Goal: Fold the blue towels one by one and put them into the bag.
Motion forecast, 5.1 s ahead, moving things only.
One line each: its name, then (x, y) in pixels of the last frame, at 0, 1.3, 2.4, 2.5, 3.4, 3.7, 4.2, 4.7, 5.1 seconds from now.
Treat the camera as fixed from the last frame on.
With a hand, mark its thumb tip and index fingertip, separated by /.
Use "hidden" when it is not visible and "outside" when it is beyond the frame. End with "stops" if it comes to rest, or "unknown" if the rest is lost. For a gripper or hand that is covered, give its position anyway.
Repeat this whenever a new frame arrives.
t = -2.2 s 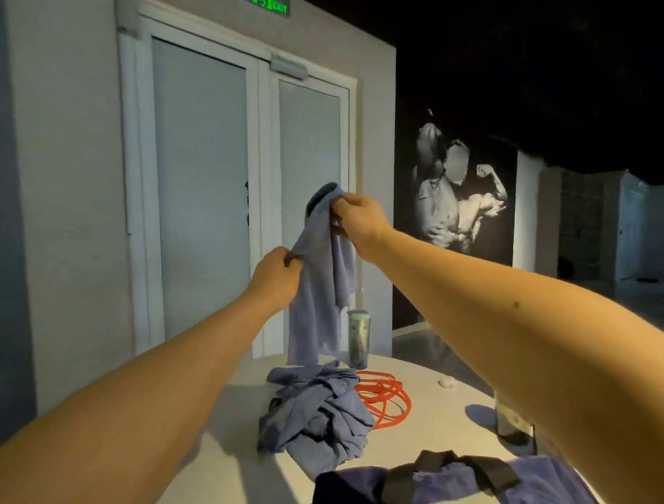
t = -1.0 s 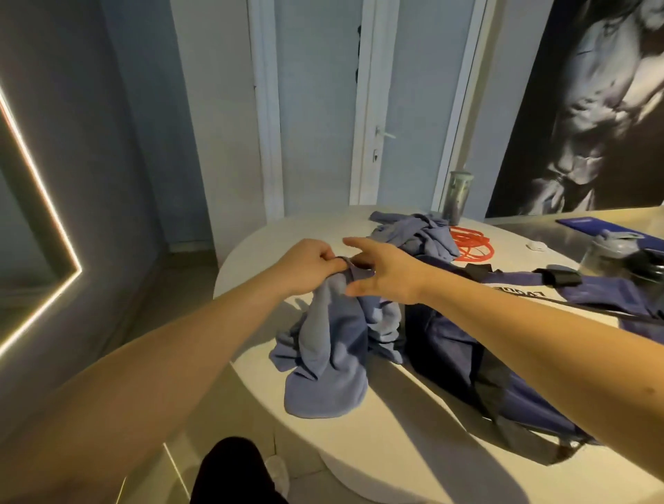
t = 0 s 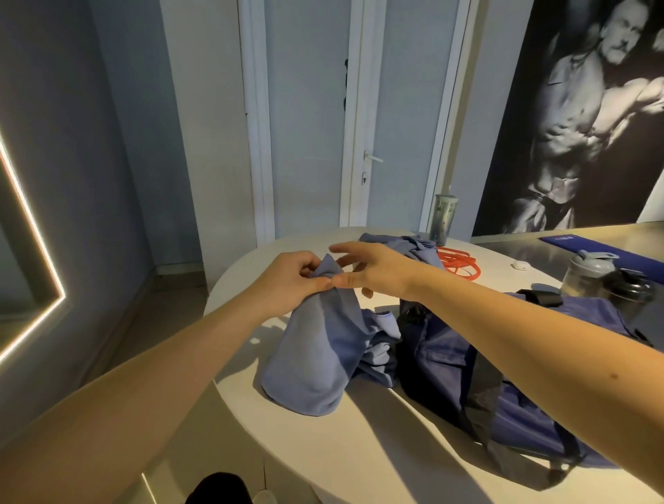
blue yoga towel: (324, 345) (321, 127) (299, 296) (300, 301) (298, 323) (298, 323) (305, 329) (307, 321) (304, 321)
left hand: (332, 278)/(328, 275) outside (257, 198)/(257, 205) (262, 218)/(262, 224) (286, 324)/(287, 321) (310, 400)/(303, 398) (343, 418)/(335, 410) (268, 412)/(279, 403) (219, 409)/(231, 397)
right hand: (331, 278)/(329, 254) outside (348, 194)/(346, 200) (344, 210)/(344, 216) (316, 297)/(323, 298) (356, 363)/(349, 353) (379, 400)/(372, 390) (389, 393)/(376, 385) (386, 394)/(376, 377)

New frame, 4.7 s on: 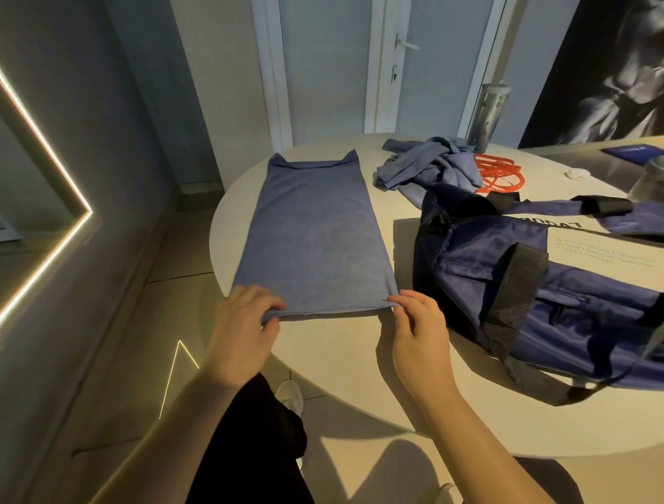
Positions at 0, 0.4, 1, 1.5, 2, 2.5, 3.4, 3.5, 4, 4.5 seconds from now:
blue yoga towel: (315, 231) (310, 231) (295, 269) (305, 250) (318, 251) (319, 246) (295, 100) (303, 117) (308, 147) (307, 148)
left hand: (273, 319)/(283, 311) (222, 314)/(231, 303) (185, 318)/(194, 317) (227, 176)/(233, 175) (265, 187)/(265, 189) (264, 172)/(266, 173) outside outside outside (176, 35)/(176, 32)
right hand: (400, 305)/(387, 297) (397, 305)/(387, 289) (399, 303)/(387, 311) (358, 161)/(359, 167) (354, 176)/(355, 179) (358, 173)/(358, 180) outside outside outside outside/(395, 24)

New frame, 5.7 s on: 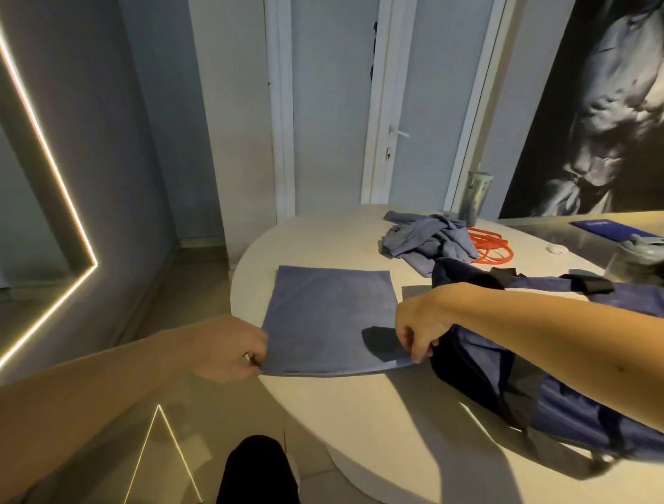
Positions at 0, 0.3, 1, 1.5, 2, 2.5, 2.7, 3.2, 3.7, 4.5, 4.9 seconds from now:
blue yoga towel: (332, 320) (330, 328) (334, 336) (331, 324) (334, 324) (330, 333) (327, 330) (325, 306) (328, 312) (327, 311) (320, 312)
left hand: (260, 366)/(253, 368) (290, 291)/(284, 301) (304, 285)/(296, 269) (272, 377)/(272, 369) (246, 381)/(258, 374) (239, 394)/(246, 386) (235, 373)/(242, 369) (268, 264)/(267, 263) (278, 271)/(271, 269) (306, 309)/(301, 287) (365, 340)/(360, 319)
right hand: (414, 359)/(418, 355) (365, 295)/(368, 291) (359, 283)/(377, 272) (396, 376)/(396, 357) (411, 381)/(402, 372) (409, 385)/(403, 389) (411, 364)/(405, 367) (389, 272)/(387, 273) (379, 279)/(386, 282) (359, 289)/(362, 280) (379, 294)/(381, 295)

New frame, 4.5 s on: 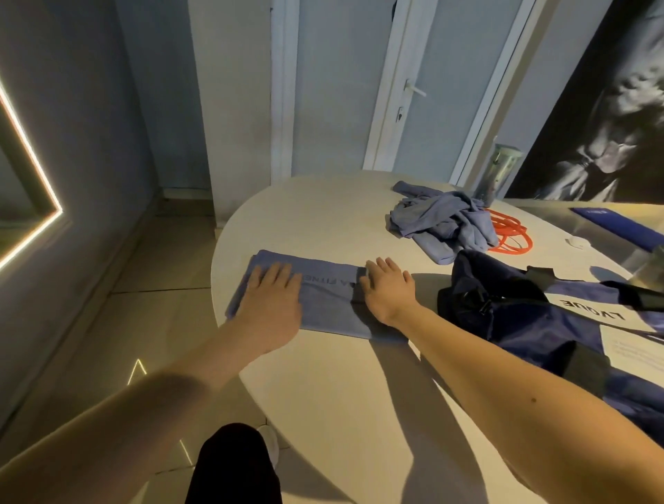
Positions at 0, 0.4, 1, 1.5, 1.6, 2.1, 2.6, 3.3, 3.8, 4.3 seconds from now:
blue yoga towel: (324, 297) (316, 298) (324, 368) (333, 375) (334, 376) (328, 337) (315, 310) (300, 313) (309, 314) (326, 339)
left hand: (300, 296)/(297, 267) (370, 342)/(363, 312) (350, 502)/(339, 406) (329, 470)/(320, 454) (329, 454)/(318, 446) (304, 312)/(296, 312) (283, 276)/(279, 283) (286, 271)/(288, 265) (302, 307)/(296, 286) (315, 312)/(285, 312)
right hand: (364, 275)/(367, 263) (386, 282)/(387, 282) (390, 396)/(399, 382) (435, 423)/(406, 385) (429, 451)/(392, 395) (378, 328)/(375, 333) (343, 270)/(346, 272) (306, 300)/(313, 286) (329, 299)/(331, 283) (355, 333)/(380, 318)

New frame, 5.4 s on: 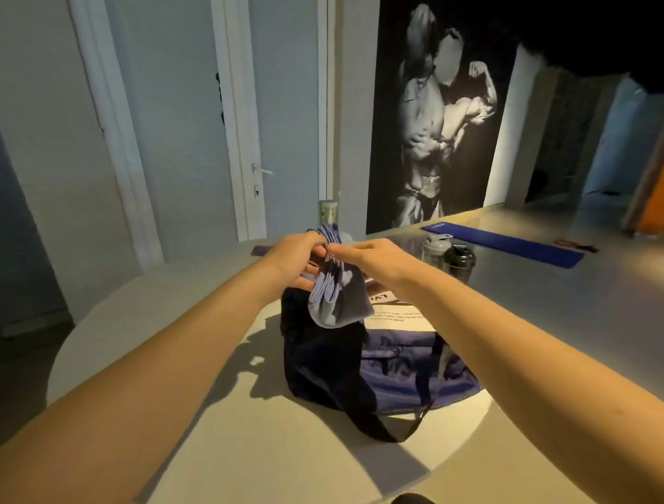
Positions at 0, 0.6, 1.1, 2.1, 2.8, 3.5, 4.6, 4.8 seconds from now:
blue yoga towel: (337, 286) (411, 256) (375, 274) (362, 291) (355, 300) (359, 300) (347, 303) hidden
navy duffel bag: (379, 358) (385, 355) (386, 357) (387, 352) (389, 357) (388, 359) (386, 363) (393, 353)
left hand: (323, 237)/(326, 258) (380, 309)/(371, 310) (383, 327)/(388, 323) (329, 246)/(327, 253) (349, 269)/(351, 257) (352, 312)/(350, 315) (340, 309)/(332, 307) (324, 303)/(326, 300)
right hand: (323, 242)/(332, 264) (404, 252)/(409, 250) (371, 286)/(383, 286) (360, 301)/(375, 298) (376, 291)/(373, 295) (366, 294)/(376, 307) (357, 305)/(364, 299) (350, 272)/(352, 270)

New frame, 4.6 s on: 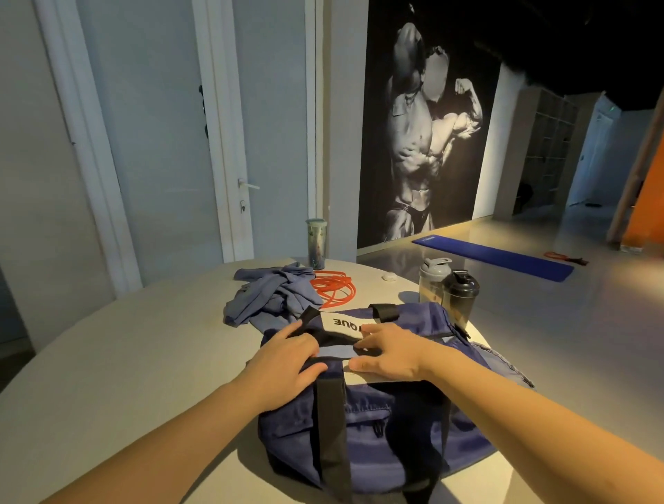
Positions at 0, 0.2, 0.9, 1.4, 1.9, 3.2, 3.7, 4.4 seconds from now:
blue yoga towel: (272, 296) (272, 296) (258, 284) (253, 260) (243, 181) (2, 225) outside (87, 275)
navy duffel bag: (379, 400) (387, 388) (387, 388) (387, 388) (387, 388) hidden hidden hidden
left hand: (326, 361)/(317, 357) (307, 358)/(309, 352) (255, 298)/(246, 291) (238, 219)/(246, 220) (151, 89)/(162, 75) outside outside outside
right hand: (347, 357)/(355, 344) (338, 317)/(340, 312) (284, 275)/(285, 271) (292, 213)/(286, 218) (246, 97)/(240, 102) outside outside (173, 160)/(184, 172)

